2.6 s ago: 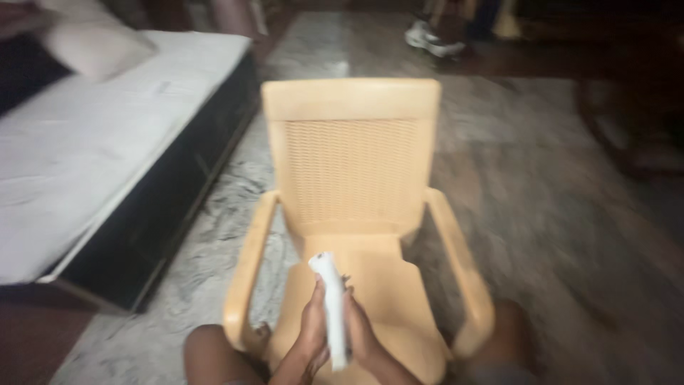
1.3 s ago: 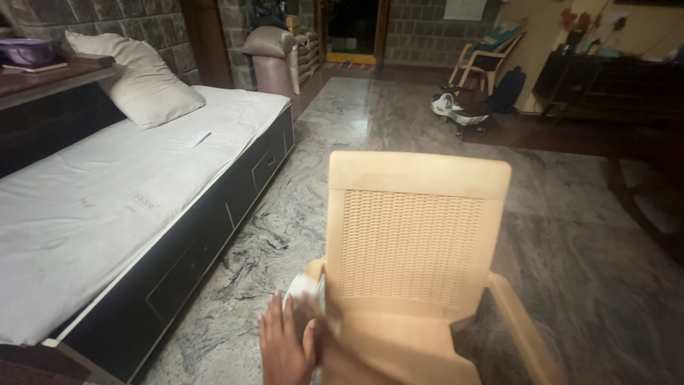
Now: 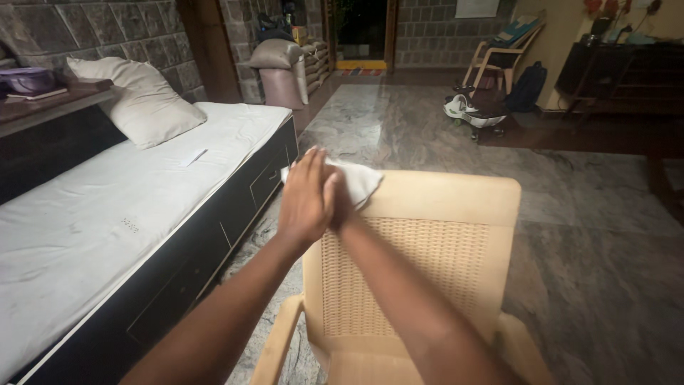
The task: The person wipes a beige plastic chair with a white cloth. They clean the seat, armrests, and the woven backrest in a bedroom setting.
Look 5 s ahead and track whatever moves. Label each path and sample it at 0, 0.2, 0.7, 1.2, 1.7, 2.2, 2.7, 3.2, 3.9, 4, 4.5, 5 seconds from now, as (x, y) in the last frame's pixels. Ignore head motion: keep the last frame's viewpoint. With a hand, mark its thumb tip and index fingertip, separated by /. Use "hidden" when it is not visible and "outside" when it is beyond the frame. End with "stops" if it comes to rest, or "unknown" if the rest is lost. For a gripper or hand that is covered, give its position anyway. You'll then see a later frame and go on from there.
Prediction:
white cloth: (344, 182) (384, 182) (492, 184) (340, 171) (383, 177) (505, 243) (341, 184) (423, 197) (377, 240) (356, 247) (293, 344) outside
left hand: (331, 178)/(319, 153) (357, 198)/(349, 168) (523, 202)/(505, 173) (354, 155)/(335, 180) (400, 161)/(380, 184) (518, 275)/(499, 262) (338, 179)/(329, 171) (422, 236)/(412, 192) (388, 287)/(382, 260) (366, 288)/(365, 268) (270, 319)/(285, 325) outside
right hand: (299, 186)/(299, 178) (351, 207)/(347, 180) (513, 202)/(539, 178) (500, 282)/(526, 276) (479, 282)/(509, 271) (477, 288)/(497, 281) (484, 289)/(507, 276) (480, 286)/(503, 275) (497, 286)/(512, 276) (499, 286)/(514, 276) (488, 297)/(506, 290) outside

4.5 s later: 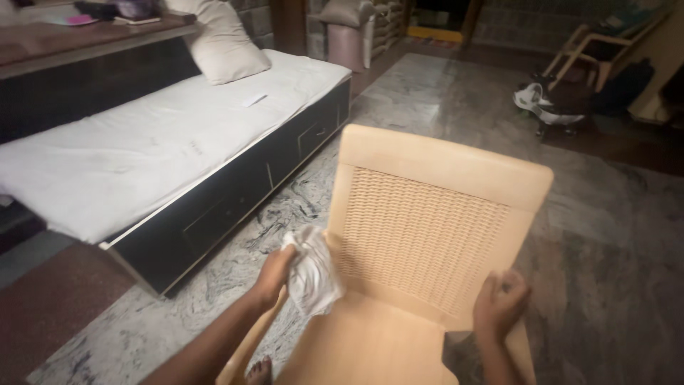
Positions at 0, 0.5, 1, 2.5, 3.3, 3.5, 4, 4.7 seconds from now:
white cloth: (312, 269) (255, 334) (287, 301) outside outside outside outside (502, 300)
left hand: (298, 245)/(309, 255) (287, 376)/(271, 340) (290, 316)/(274, 282) outside/(267, 372) (281, 327)/(270, 289) (280, 327)/(270, 288) (287, 324)/(273, 288) (295, 331)/(281, 279)
right hand: (492, 275)/(511, 273) (300, 339)/(310, 319) (319, 355)/(333, 335) outside/(383, 378) outside outside outside (519, 280)/(513, 285)

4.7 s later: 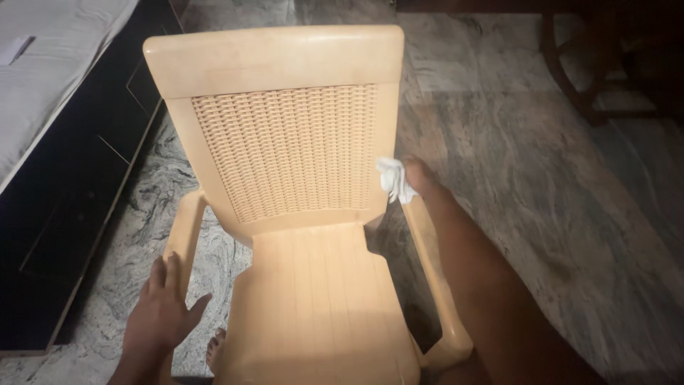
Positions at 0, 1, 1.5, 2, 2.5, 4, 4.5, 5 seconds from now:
white cloth: (395, 180) (429, 280) (406, 200) (352, 267) (376, 242) (325, 327) (303, 332) (277, 269)
left hand: (209, 295)/(168, 254) (209, 294)/(174, 254) (210, 296)/(175, 255) (298, 320)/(276, 293) (300, 321)/(279, 294) outside/(270, 333) (325, 348)/(307, 322) (290, 286)/(281, 259)
right hand: (404, 157)/(401, 163) (427, 304)/(451, 271) (404, 191)/(427, 182) (348, 268)/(351, 252) (370, 231)/(389, 231) (320, 360)/(313, 338) (347, 307)/(345, 287) (341, 289)/(345, 263)

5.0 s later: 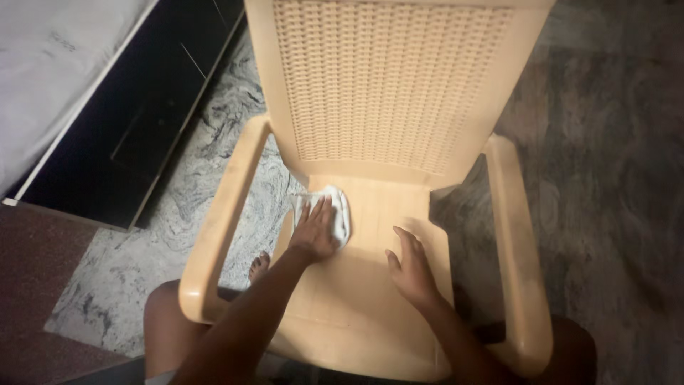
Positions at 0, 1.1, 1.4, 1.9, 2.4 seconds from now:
white cloth: (324, 216) (331, 278) (383, 231) (300, 246) (382, 219)
left hand: (334, 235)/(330, 207) (351, 306)/(348, 270) (403, 262)/(400, 229) (317, 270)/(308, 242) (403, 250)/(401, 217)
right hand: (387, 252)/(397, 227) (390, 236)/(405, 217) (409, 226)/(423, 210) (409, 226)/(423, 211) (400, 229)/(416, 207)

